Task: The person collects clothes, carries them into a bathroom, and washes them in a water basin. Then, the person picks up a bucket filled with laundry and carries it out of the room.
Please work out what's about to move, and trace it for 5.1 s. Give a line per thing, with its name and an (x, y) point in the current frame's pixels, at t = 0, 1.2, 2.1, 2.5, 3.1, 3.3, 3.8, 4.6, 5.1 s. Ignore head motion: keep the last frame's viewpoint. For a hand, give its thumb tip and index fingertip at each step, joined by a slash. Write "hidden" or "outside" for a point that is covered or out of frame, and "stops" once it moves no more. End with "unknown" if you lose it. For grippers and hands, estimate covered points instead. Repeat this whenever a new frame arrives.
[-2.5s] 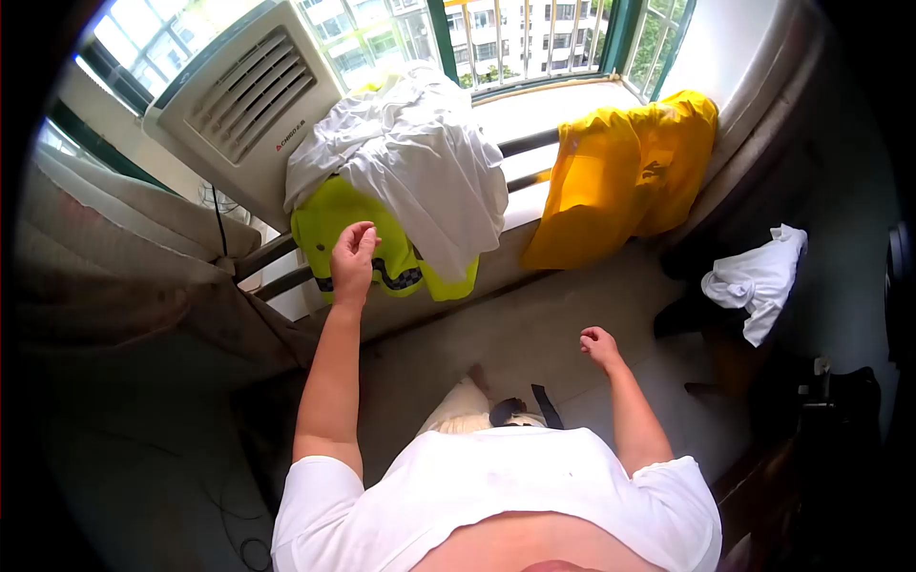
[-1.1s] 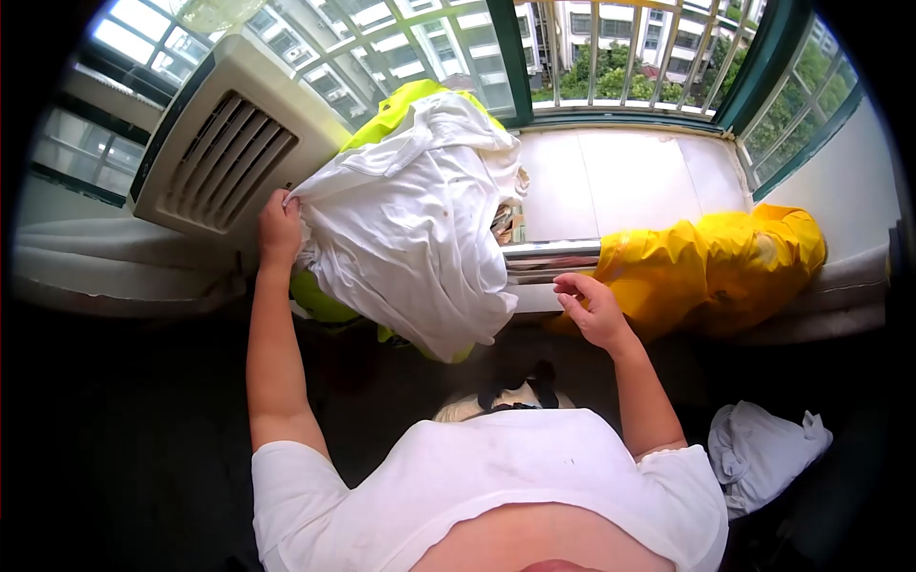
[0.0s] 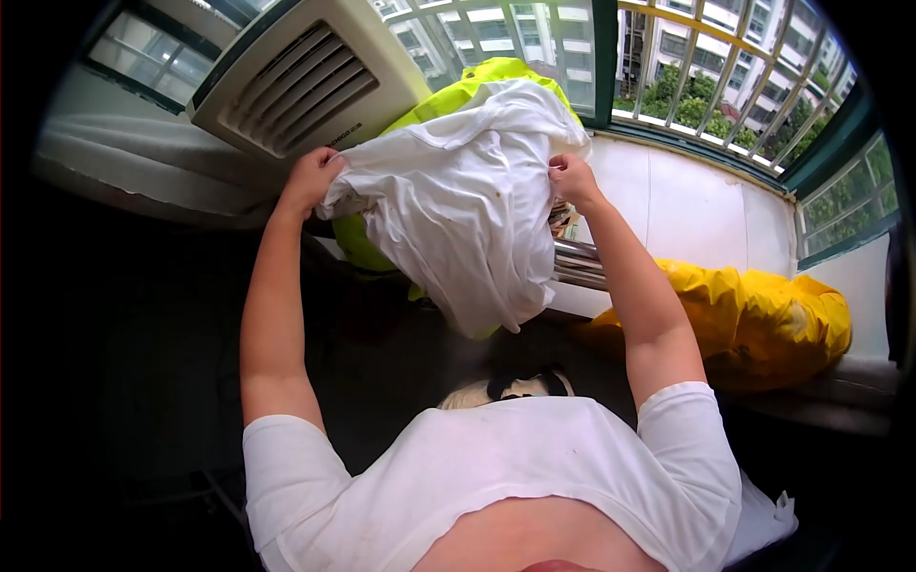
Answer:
white T-shirt: (458, 200) (477, 210) (484, 241) (480, 237) (484, 250) (470, 271) (439, 361) (618, 486) (652, 493)
left hand: (342, 159)/(344, 162) (310, 140)/(317, 146) (391, 228)/(399, 223) (417, 249)/(367, 229) (472, 289)/(465, 271) (441, 301)/(436, 282) (400, 372)/(394, 344) (597, 491)/(603, 473) (633, 503)/(637, 484)
right hand: (548, 168)/(550, 163) (612, 123)/(604, 126) (561, 252)/(562, 247) (545, 278)/(546, 276) (463, 342)/(452, 331) (459, 367)/(448, 358) (499, 465)/(493, 460) outside (691, 559)/(712, 562)

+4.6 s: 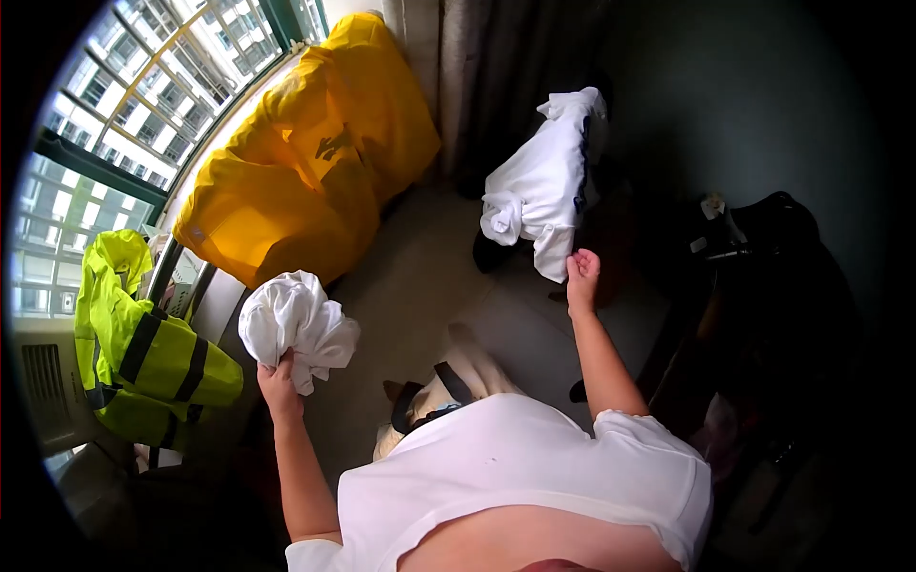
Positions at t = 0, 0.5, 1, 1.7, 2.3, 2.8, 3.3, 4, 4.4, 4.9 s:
white T-shirt: (296, 326) (367, 285) (368, 288) (403, 260) (407, 264) (376, 275) (301, 395) (329, 543) outside outside
white garment: (544, 183) (544, 183) (542, 184) (554, 156) (558, 147) (430, 215) (351, 324) hidden hidden hidden
left hand: (289, 350)/(278, 336) (358, 312)/(345, 300) (367, 308)/(358, 298) (400, 278)/(391, 267) (404, 275)/(398, 269) (392, 283)/(388, 272) (312, 402)/(320, 394) (335, 562)/(331, 549) outside outside
right hand: (569, 257)/(579, 249) (558, 241)/(581, 211) (569, 231)/(585, 235) (583, 96)/(589, 105) (580, 88)/(578, 94) (404, 178)/(410, 177) (343, 428)/(341, 425) (378, 495)/(372, 493) (387, 467)/(383, 460) (348, 422)/(350, 420)

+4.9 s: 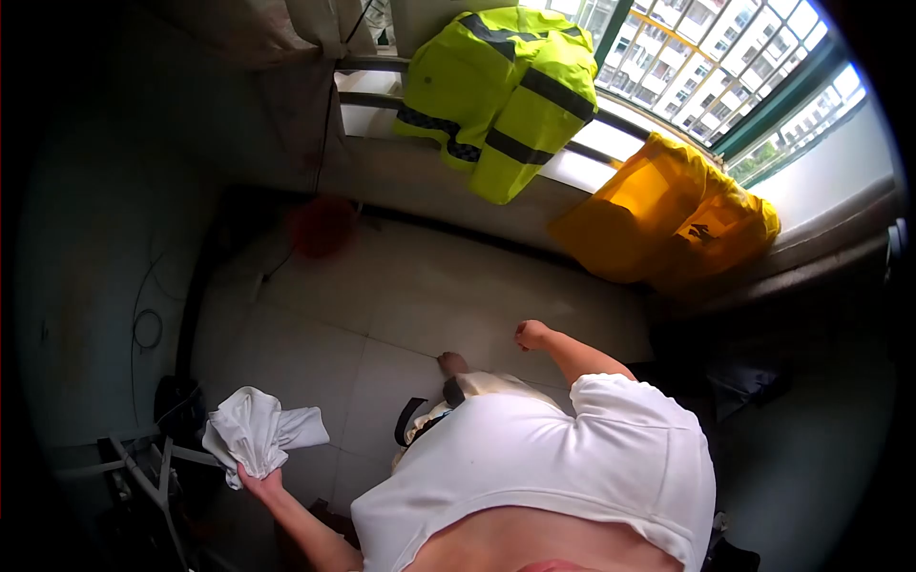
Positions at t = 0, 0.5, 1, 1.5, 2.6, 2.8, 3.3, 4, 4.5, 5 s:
white T-shirt: (255, 432) (247, 445) (243, 462) (228, 482) (231, 549) (230, 557) outside outside outside outside
left hand: (237, 457)/(244, 441) (239, 467)/(242, 454) (241, 482)/(240, 471) (230, 500)/(230, 495) (237, 562)/(237, 559) (236, 569)/(235, 566) outside outside outside outside
right hand: (517, 340)/(517, 341) (432, 291)/(433, 289) (389, 296)/(393, 299) (299, 294)/(300, 293) (206, 450)/(208, 449) (201, 477)/(203, 476) (214, 514)/(215, 513) (209, 543)/(211, 542) (214, 569)/(216, 568) outside

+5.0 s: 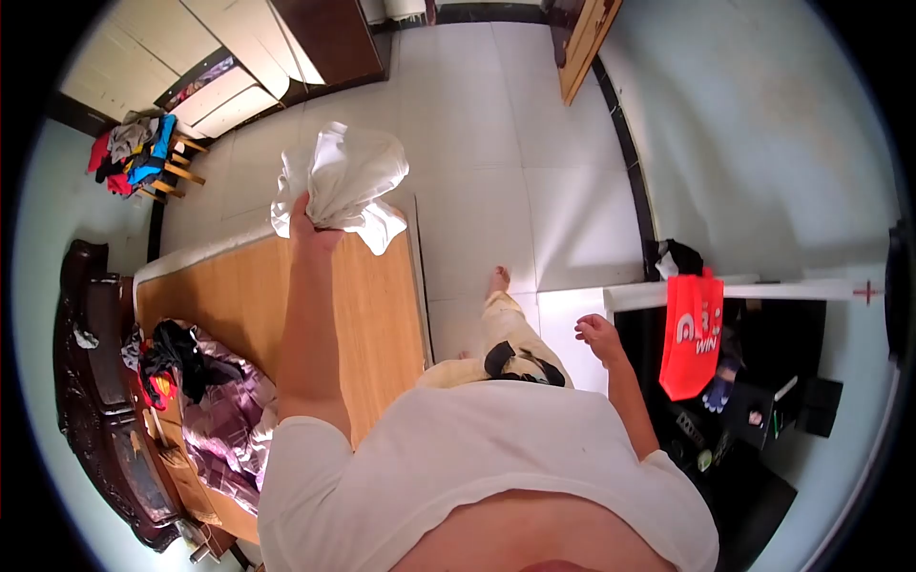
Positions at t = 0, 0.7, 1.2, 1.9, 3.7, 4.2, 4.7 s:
white T-shirt: (343, 183) (388, 34) outside outside outside outside outside
left hand: (307, 194)/(322, 178) (365, 33)/(377, 33) outside outside outside outside outside
right hand: (580, 324)/(578, 324) (551, 104)/(548, 110) (576, 126)/(576, 127) outside/(543, 1) (510, 31)/(510, 33) outside outside

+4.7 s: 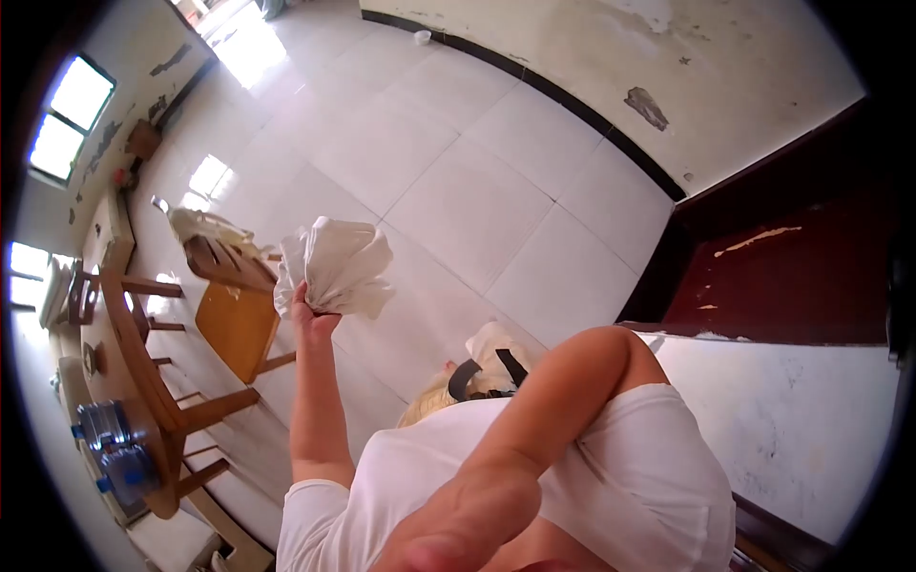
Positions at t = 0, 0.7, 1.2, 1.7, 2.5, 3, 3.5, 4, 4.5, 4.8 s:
white T-shirt: (336, 266) (306, 304) (307, 304) (308, 307) (307, 297) (311, 300) (310, 293) (313, 303) (310, 326) (304, 343)
left hand: (305, 280)/(318, 268) (274, 320)/(290, 304) (286, 312)/(297, 302) (288, 320)/(297, 309) (287, 302)/(297, 294) (287, 308)/(298, 300) (291, 292)/(303, 287) (293, 297)/(305, 293) (291, 318)/(307, 314) (284, 333)/(302, 330)
right hand: (396, 544)/outside outside (549, 403)/(543, 412) (555, 339)/(553, 342) (509, 401)/(508, 402) (532, 388)/(529, 388) (472, 434)/(469, 433) (437, 452)/(434, 452) (398, 445)/(397, 443) (328, 454)/(327, 451)

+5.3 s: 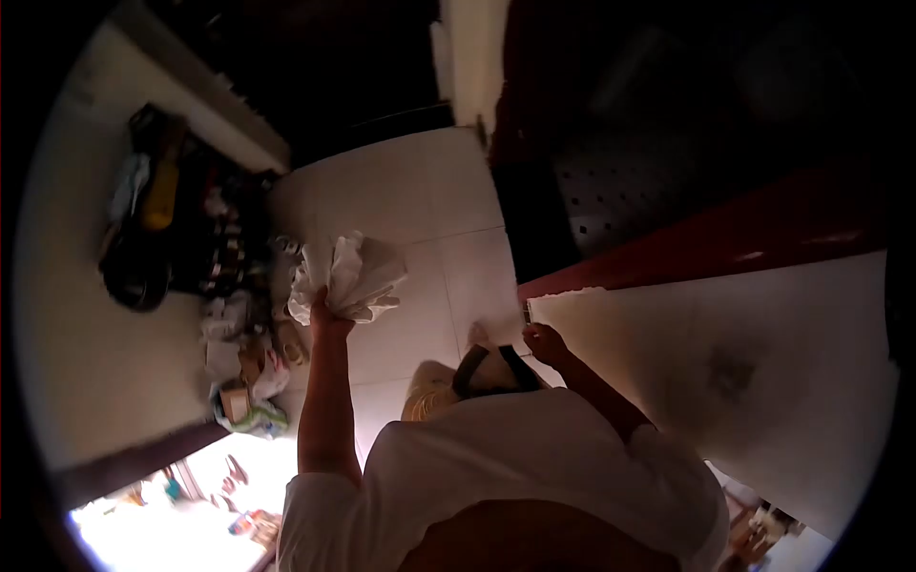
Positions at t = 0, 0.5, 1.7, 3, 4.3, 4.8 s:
white T-shirt: (348, 279) (387, 287) (709, 151) hidden hidden hidden
left hand: (323, 286)/(336, 277) (355, 278)/(374, 271) (709, 124)/(717, 148) unknown
right hand: (526, 336)/(526, 337) (469, 410)/(471, 405) (609, 381)/(612, 373) unknown

